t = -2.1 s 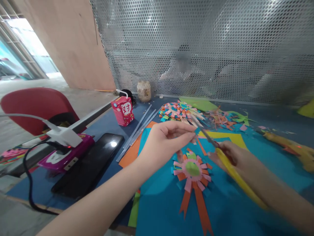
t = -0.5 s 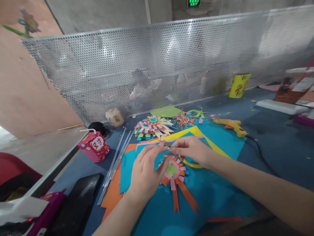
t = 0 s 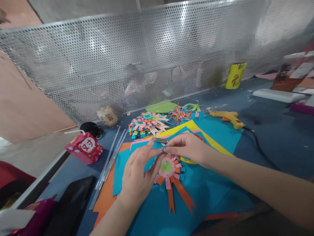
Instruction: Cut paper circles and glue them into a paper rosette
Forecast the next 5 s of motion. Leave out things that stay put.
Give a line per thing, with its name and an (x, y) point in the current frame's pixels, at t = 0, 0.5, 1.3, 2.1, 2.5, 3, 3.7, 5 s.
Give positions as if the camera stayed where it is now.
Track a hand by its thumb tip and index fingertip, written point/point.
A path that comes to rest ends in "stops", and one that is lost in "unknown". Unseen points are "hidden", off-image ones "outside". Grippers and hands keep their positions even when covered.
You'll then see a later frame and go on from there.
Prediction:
paper rosette with orange tails: (167, 167) (167, 167) (167, 167) (167, 167) (167, 167) (167, 167) (168, 169) (170, 160)
small blue paper circle: (164, 150) (166, 151) (166, 152) (166, 152) (167, 152) (169, 156) (153, 154) (147, 145)
left hand: (161, 154)/(164, 146) (159, 154)/(162, 153) (163, 155)/(152, 143) (164, 149)/(157, 143) (168, 152)/(159, 141) (168, 153)/(158, 144) (154, 150)/(151, 146) (143, 143)/(136, 141)
right hand: (162, 152)/(163, 153) (166, 158)/(165, 156) (167, 156)/(167, 160) (167, 154)/(164, 151) (167, 154)/(167, 151) (170, 158)/(164, 147) (174, 169)/(162, 152) (169, 150)/(167, 137)

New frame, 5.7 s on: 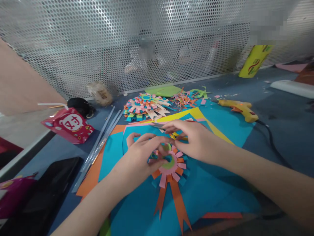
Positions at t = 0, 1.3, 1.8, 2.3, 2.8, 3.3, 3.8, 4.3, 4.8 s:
yellow hot glue gun: (240, 108) (244, 80) (188, 122) (194, 132) (194, 137) (194, 136) (204, 132) (214, 134) (209, 139)
paper rosette with orange tails: (168, 162) (166, 161) (155, 149) (166, 171) stops
small blue paper circle: (168, 158) hidden (148, 147) (152, 158) (149, 145) hidden hidden hidden hidden
left hand: (165, 155)/(170, 146) (164, 170)/(176, 159) (148, 145)/(141, 139) (148, 152)/(140, 147) (147, 149)/(144, 146) (148, 153)/(149, 148) (147, 155)/(150, 144) (148, 152)/(150, 145) (147, 155)/(151, 145)
right hand: (172, 141)/(161, 128) (227, 97)/(241, 85) (188, 131)/(189, 122) (192, 141)/(191, 128) (192, 143)/(197, 140) (190, 141)/(194, 139) (198, 137)/(200, 137) (208, 142)/(205, 140) (201, 146)/(200, 144)

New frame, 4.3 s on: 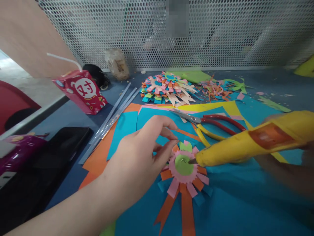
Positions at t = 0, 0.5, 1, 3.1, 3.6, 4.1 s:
yellow hot glue gun: (265, 139) (259, 144) (271, 145) hidden hidden outside
right hand: (258, 148)/(251, 143) (251, 151)/(246, 147) (260, 151)/(251, 148) unknown

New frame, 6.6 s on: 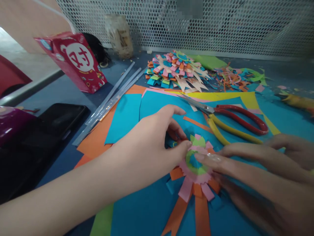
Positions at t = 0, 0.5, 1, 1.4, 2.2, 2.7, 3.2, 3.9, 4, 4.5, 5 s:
paper rosette with orange tails: (197, 162) (197, 162) (197, 162) (197, 162) (196, 162) (197, 167) (183, 108) (195, 117) (194, 118) (193, 121) (192, 123)
small blue paper circle: hidden hidden (196, 161) (196, 161) (195, 161) (197, 168) (182, 109) (193, 119) (193, 119) (192, 123) (191, 126)
left hand: (188, 143)/(188, 117) (188, 142)/(187, 117) (191, 146)/(187, 117) (187, 154)/(191, 117) (194, 178)/(189, 117) (191, 153)/(183, 98) (175, 86)/(146, 45) (186, 101)/(161, 55) (186, 101)/(160, 58) (192, 105)/(167, 75) (197, 123)/(170, 76)

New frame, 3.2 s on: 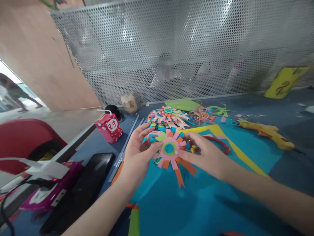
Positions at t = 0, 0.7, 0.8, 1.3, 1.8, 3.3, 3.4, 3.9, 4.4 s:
paper rosette with orange tails: (169, 149) (175, 152) (175, 152) (176, 154) (176, 155) (178, 155) (177, 155) stops
small blue paper circle: (169, 149) (175, 153) (175, 153) (176, 155) (177, 156) stops
left hand: (163, 142)/(150, 125) (169, 147)/(157, 129) (169, 146)/(156, 130) (172, 147)/(160, 133) (177, 155)/(162, 133) (179, 157)/(166, 134) (178, 155)/(166, 134) (182, 156)/(169, 136) (179, 155)/(167, 136)
right hand: (176, 150)/(179, 142) (179, 155)/(183, 154) (179, 156)/(182, 154) (178, 158)/(181, 154) (177, 159)/(177, 154) (177, 154)/(180, 153) (178, 153)/(180, 154) (179, 155)/(177, 153) (181, 153)/(183, 155)

